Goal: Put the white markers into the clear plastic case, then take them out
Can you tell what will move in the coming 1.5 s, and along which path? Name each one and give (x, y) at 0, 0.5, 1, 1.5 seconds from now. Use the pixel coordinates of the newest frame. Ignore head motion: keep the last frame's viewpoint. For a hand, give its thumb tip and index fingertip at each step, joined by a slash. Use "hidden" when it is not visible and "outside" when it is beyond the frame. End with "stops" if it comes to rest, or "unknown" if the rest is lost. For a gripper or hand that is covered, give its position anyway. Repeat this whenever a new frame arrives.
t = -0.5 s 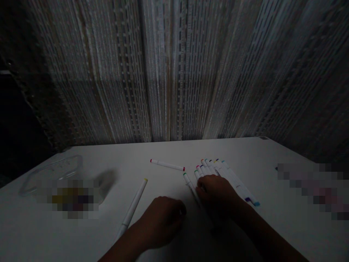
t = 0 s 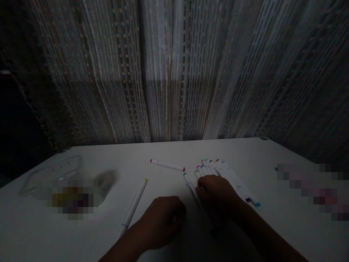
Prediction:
left hand: (178, 217)/(184, 218) (179, 216)/(184, 219) (186, 216)/(184, 224) (184, 216)/(184, 222)

